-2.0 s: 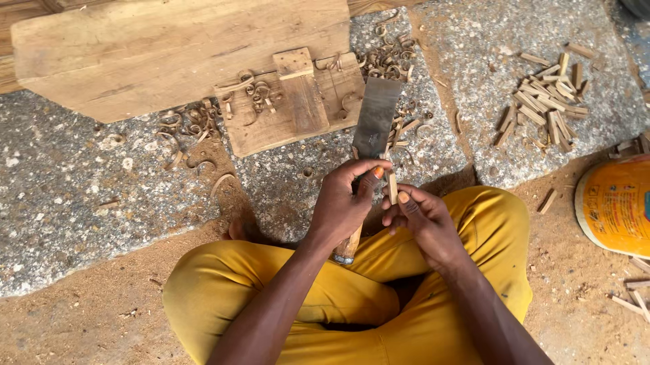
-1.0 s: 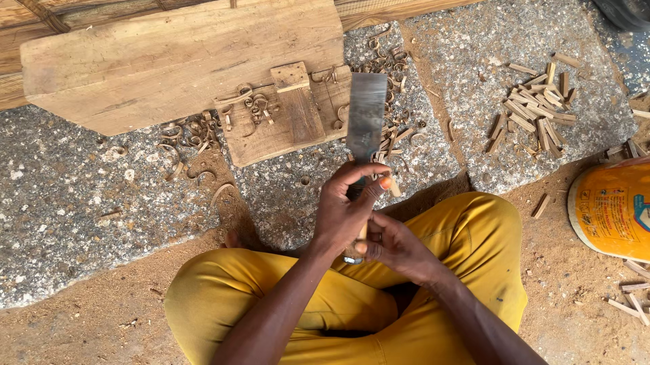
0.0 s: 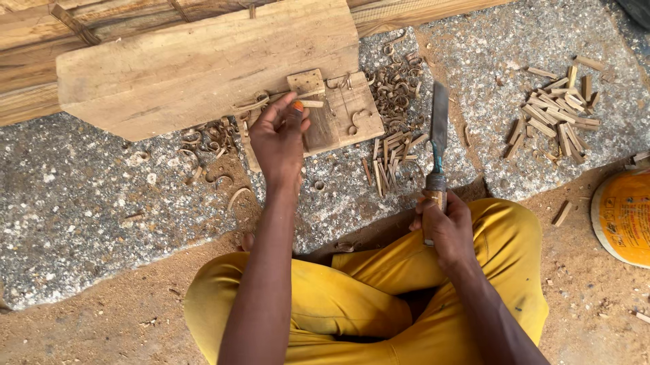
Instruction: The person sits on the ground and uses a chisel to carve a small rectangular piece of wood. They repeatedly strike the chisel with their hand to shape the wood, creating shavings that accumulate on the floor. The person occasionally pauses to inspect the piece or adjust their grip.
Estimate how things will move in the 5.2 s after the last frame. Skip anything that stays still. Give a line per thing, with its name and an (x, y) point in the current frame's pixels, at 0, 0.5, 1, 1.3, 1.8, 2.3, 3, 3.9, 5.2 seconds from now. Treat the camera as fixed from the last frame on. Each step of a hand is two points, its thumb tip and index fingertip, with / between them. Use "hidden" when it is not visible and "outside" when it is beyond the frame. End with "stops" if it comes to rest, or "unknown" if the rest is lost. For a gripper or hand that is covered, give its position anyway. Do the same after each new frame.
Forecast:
wide chisel with wooden handle: (438, 154) (421, 159) (408, 160) (397, 171) (367, 194) (370, 194) (367, 193) (373, 200) (351, 190)
left hand: (299, 109)/(295, 95) (320, 122)/(314, 120) (323, 123)/(315, 109) (311, 135)/(315, 109) (314, 142)/(319, 108) (314, 127)/(318, 107) (314, 128)/(316, 109) (306, 129)/(318, 107) (316, 148)/(320, 107)
right hand: (424, 206)/(423, 199) (412, 204)/(413, 205) (404, 208)/(410, 209) (400, 220)/(410, 209) (373, 244)/(388, 204) (382, 245)/(393, 207) (382, 247)/(386, 207) (385, 249)/(378, 227) (359, 244)/(367, 203)

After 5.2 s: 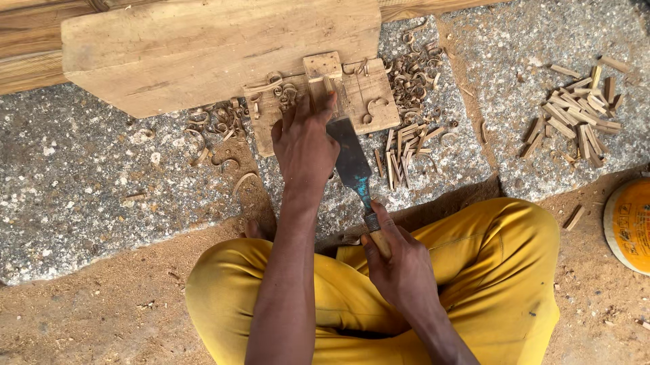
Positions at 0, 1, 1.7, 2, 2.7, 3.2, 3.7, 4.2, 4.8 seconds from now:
wide chisel with wooden handle: (361, 186) (363, 181) (350, 153) (338, 119) (382, 181) (369, 183) (378, 184) stops
small rectangular wood piece: (328, 87) (328, 87) (331, 92) (329, 96) (323, 103) (329, 92) (332, 97) stops
left hand: (324, 139)/(331, 96) (320, 134)/(329, 96) (406, 175)/(419, 171) (394, 129)/(407, 130) (302, 117)/(313, 87) (321, 121)/(327, 95) (322, 119)/(325, 81) (315, 119)/(315, 64) (327, 119)/(321, 82)
right hand: (366, 241)/(376, 199) (367, 231)/(375, 195) (362, 223)/(371, 196) (351, 185)/(355, 153) (385, 227)/(393, 198) (375, 233)/(381, 201) (381, 233)/(389, 204) stops

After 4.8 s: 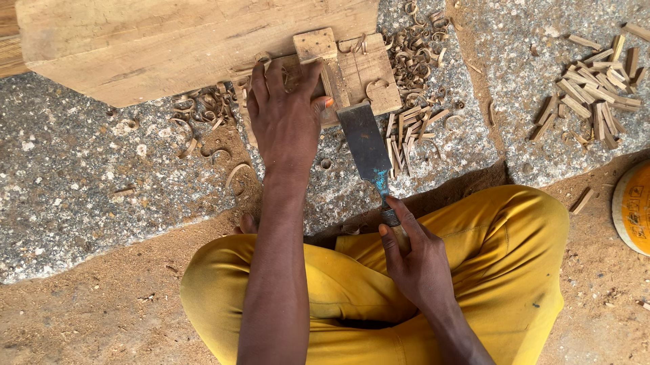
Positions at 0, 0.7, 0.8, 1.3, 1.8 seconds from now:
left hand: (323, 106)/(315, 66) (325, 103)/(312, 68) (325, 102)/(310, 73) (311, 111)/(322, 79) (305, 105)/(322, 80)

